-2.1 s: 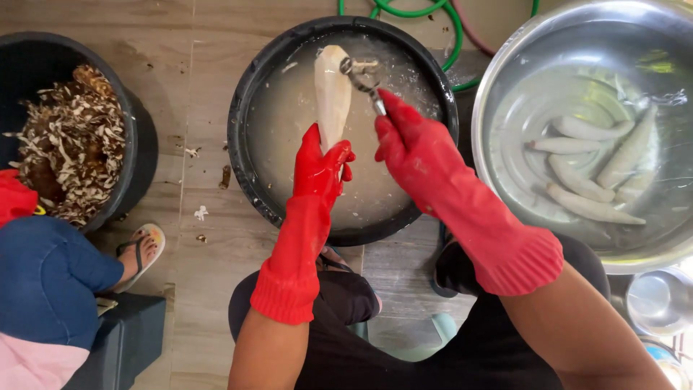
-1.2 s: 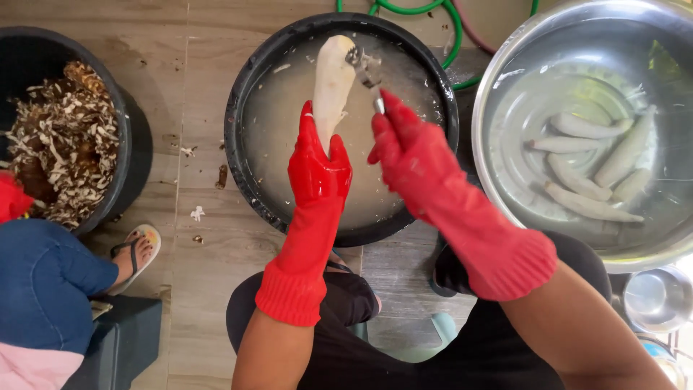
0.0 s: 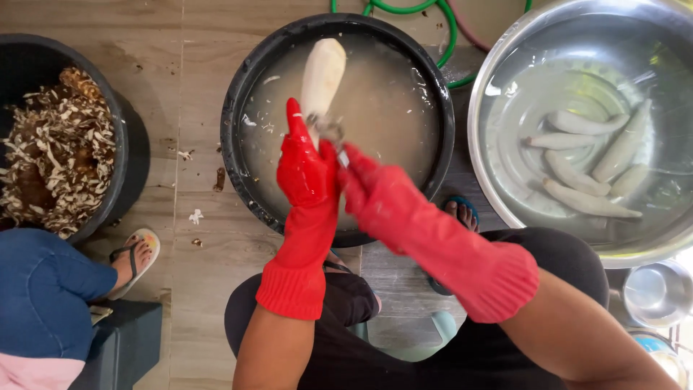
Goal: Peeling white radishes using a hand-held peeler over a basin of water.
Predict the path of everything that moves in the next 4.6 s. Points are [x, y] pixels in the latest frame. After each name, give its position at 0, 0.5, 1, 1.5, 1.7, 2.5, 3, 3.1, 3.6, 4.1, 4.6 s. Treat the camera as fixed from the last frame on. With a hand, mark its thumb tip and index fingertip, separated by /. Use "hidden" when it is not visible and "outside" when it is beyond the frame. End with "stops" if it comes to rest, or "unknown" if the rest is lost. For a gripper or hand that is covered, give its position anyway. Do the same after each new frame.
metal Y-shaped peeler: [336, 144] [334, 140] [357, 104] [344, 153] [348, 126] [335, 137] [339, 141] [356, 155] [350, 122] [339, 154] [341, 125]
tapered white radish: [321, 89] [313, 80] [329, 125] [290, 122] [297, 125] [312, 130] [308, 129] [282, 122] [306, 130] [282, 122] [337, 122]
left hand: [327, 129]/[296, 118] [321, 127]/[288, 102] [347, 145]/[315, 106] [278, 109]/[280, 110] [282, 116]/[279, 110] [293, 114]/[283, 113] [308, 152]/[281, 112] [307, 149]/[274, 108] [328, 153]/[288, 110] [332, 145]/[297, 102] [360, 143]/[324, 107]
right hand: [348, 171]/[350, 146] [355, 164]/[353, 144] [385, 136]/[374, 111] [368, 166]/[359, 145] [374, 146]/[364, 127] [371, 171]/[368, 157] [375, 175]/[359, 139] [389, 180]/[374, 153] [372, 141]/[367, 130] [354, 172]/[352, 154] [364, 153]/[361, 130]

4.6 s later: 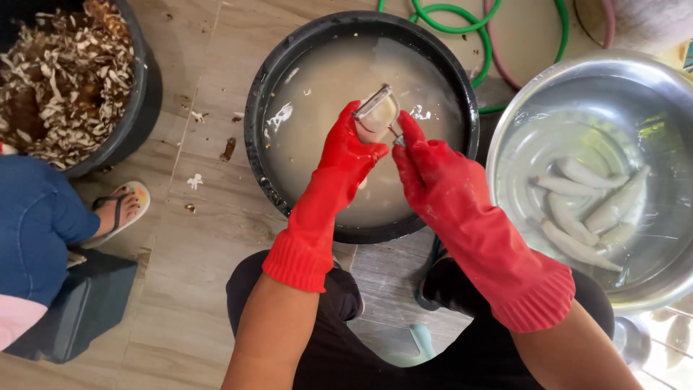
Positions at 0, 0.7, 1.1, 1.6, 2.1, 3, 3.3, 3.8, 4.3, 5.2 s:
metal Y-shaped peeler: [389, 122] [397, 115] [381, 140] [389, 138] [373, 150] [367, 160] [389, 158] [385, 168] [379, 177] [399, 123]
tapered white radish: [374, 119] [364, 122] [360, 139] [336, 121] [339, 119] [305, 112] [283, 110] [296, 97] [315, 103] [335, 122]
left hand: [392, 144]/[362, 102] [360, 93]/[362, 80] [336, 86]/[353, 81] [344, 95]/[327, 77] [343, 87]/[323, 80] [306, 81]/[276, 88] [283, 76]/[264, 77] [294, 72]/[270, 52] [307, 73]/[292, 48] [311, 77]/[346, 79]
right hand: [406, 155]/[406, 132] [409, 144]/[408, 122] [397, 169]/[391, 143] [401, 165]/[396, 144] [389, 178]/[386, 147] [389, 194]/[384, 153] [400, 175]/[403, 158] [397, 185]/[400, 168] [393, 188]/[390, 172] [413, 151]/[404, 132]

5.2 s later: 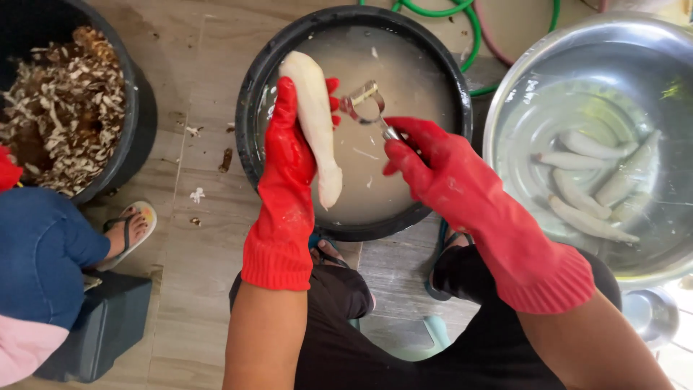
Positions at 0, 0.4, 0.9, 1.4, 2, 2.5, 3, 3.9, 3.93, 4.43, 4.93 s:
metal Y-shaped peeler: [378, 118] [358, 158] [366, 155] [360, 143] [347, 182] [347, 170] [348, 150] [367, 138] [367, 132] [346, 174] [356, 175]
tapered white radish: [316, 124] [321, 127] [329, 127] [332, 135] [270, 107] [259, 108] [284, 111] [279, 111] [288, 111] stops
left hand: [284, 82]/[324, 80] [304, 90]/[326, 88] [389, 167]/[344, 165] [309, 82]/[335, 93] [218, 95]/[266, 71] [205, 93]/[242, 65] [243, 81]/[235, 64] [225, 85]/[268, 68] [238, 83]/[278, 70] [252, 83]/[300, 81] [239, 84]/[292, 73]
right hand: [393, 145]/[386, 126] [376, 176]/[375, 167] [380, 171]/[381, 157] [368, 168]/[371, 155] [364, 202]/[357, 191] [365, 194]/[358, 176] [365, 180]/[360, 159] [382, 166]/[380, 148] [382, 159]/[378, 142] [367, 194]/[361, 174] [376, 189]/[371, 172]

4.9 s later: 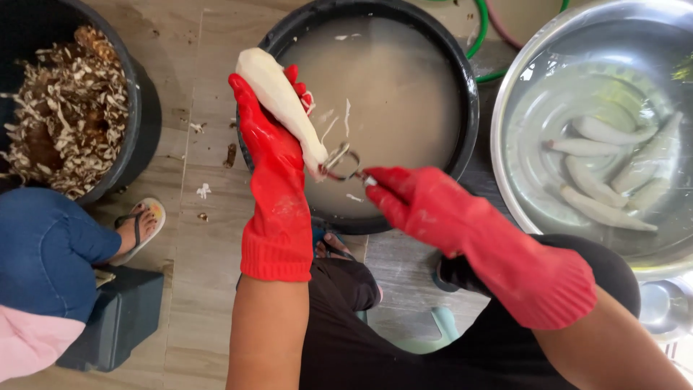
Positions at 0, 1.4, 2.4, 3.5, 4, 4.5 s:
metal Y-shaped peeler: [353, 172] [379, 118] [386, 103] [369, 128] [368, 127] [355, 164]
tapered white radish: [284, 107] [346, 119] [342, 115] [325, 112] [328, 115] [260, 115]
left hand: [230, 83]/[285, 69] [326, 82]/[332, 62] [365, 135]/[352, 80] [300, 82]/[313, 69] [306, 80]/[314, 66] [205, 80]/[254, 66]
right hand: [373, 186]/[369, 169] [392, 144]/[385, 130] [398, 140]/[396, 124] [385, 158]/[383, 133] [384, 158]/[381, 130] [374, 189]/[370, 163]

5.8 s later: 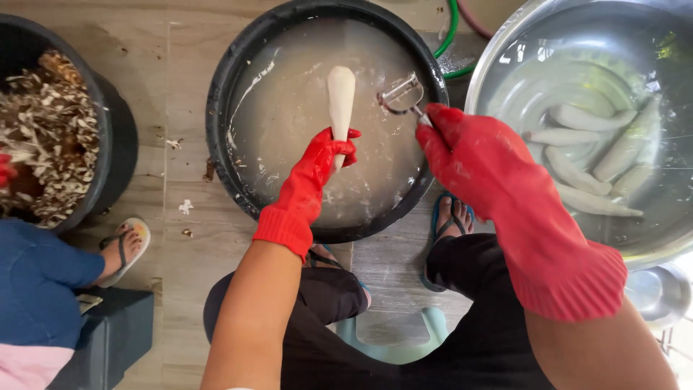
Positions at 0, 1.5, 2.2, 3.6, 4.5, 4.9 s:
metal Y-shaped peeler: [413, 106] [393, 111] [445, 76] [419, 132] [397, 128] [363, 138]
tapered white radish: [340, 110] [368, 77] hidden [530, 162] stops
thick blunt-ended white radish: hidden hidden hidden hidden [358, 213] [318, 135]
left hand: [351, 151]/[356, 137] [395, 142]/[385, 102] [445, 168]/[440, 134] [349, 158]/[341, 153] [371, 206]/[363, 208] [299, 116]/[332, 127]
right hand: [419, 130]/[428, 110] [406, 142]/[410, 129] [451, 115]/[454, 90] [434, 164]/[434, 124] [411, 151]/[414, 126] [376, 162]/[382, 145]

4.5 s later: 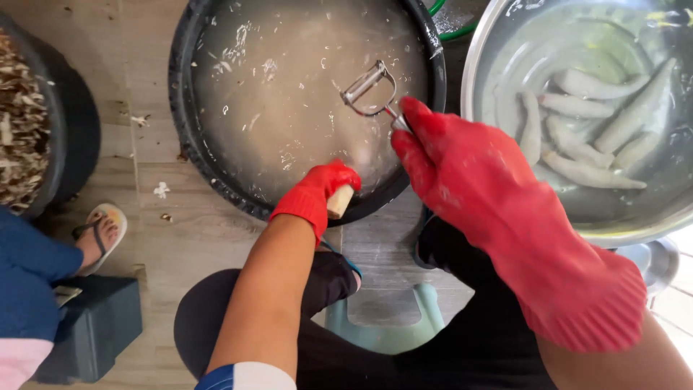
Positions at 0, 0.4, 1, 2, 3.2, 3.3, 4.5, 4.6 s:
metal Y-shaped peeler: [383, 105] [341, 121] [294, 170] [305, 130] [314, 88] [304, 96] [311, 92] [315, 69]
thick blunt-ended white radish: [343, 193] [292, 113] [236, 96] [264, 103] [261, 101] [262, 100] [241, 87] [267, 94]
left hand: [356, 185]/[349, 187] [266, 90]/[308, 102] [208, 105]/[248, 73] [241, 88]/[242, 49] [233, 85]/[223, 40] [233, 84]/[223, 40] [200, 82]/[260, 67] [234, 86]/[281, 76]
right hand: [400, 135]/[403, 101] [358, 152]/[365, 127] [312, 189]/[324, 165] [313, 161]/[322, 135] [324, 134]/[330, 100] [316, 142]/[317, 111] [331, 140]/[335, 105] [334, 119]/[335, 84]

